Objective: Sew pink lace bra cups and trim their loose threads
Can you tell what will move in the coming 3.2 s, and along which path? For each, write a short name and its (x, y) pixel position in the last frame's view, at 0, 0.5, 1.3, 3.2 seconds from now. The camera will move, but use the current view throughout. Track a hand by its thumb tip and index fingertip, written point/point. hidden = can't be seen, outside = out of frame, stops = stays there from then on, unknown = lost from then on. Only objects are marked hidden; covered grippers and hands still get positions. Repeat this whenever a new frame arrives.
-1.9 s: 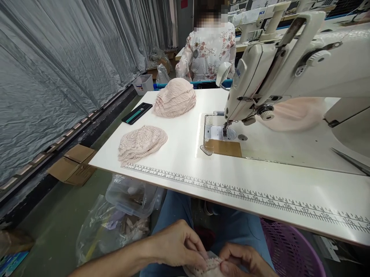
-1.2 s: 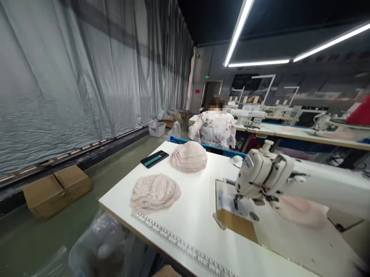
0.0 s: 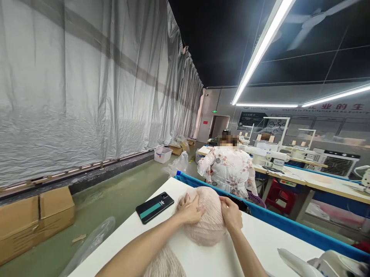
pink lace cup piece: (165, 265) (165, 265) outside hidden
right hand: (219, 199)/(221, 198) (224, 218)/(227, 215) outside unknown

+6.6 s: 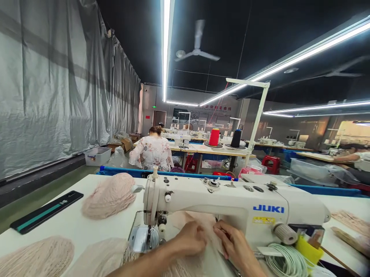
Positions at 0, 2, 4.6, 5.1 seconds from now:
sheer pink mesh lining: (209, 235) outside hidden hidden
left hand: (209, 243)/(209, 234) (220, 257)/(210, 228) unknown
right hand: (215, 224)/(217, 239) outside unknown

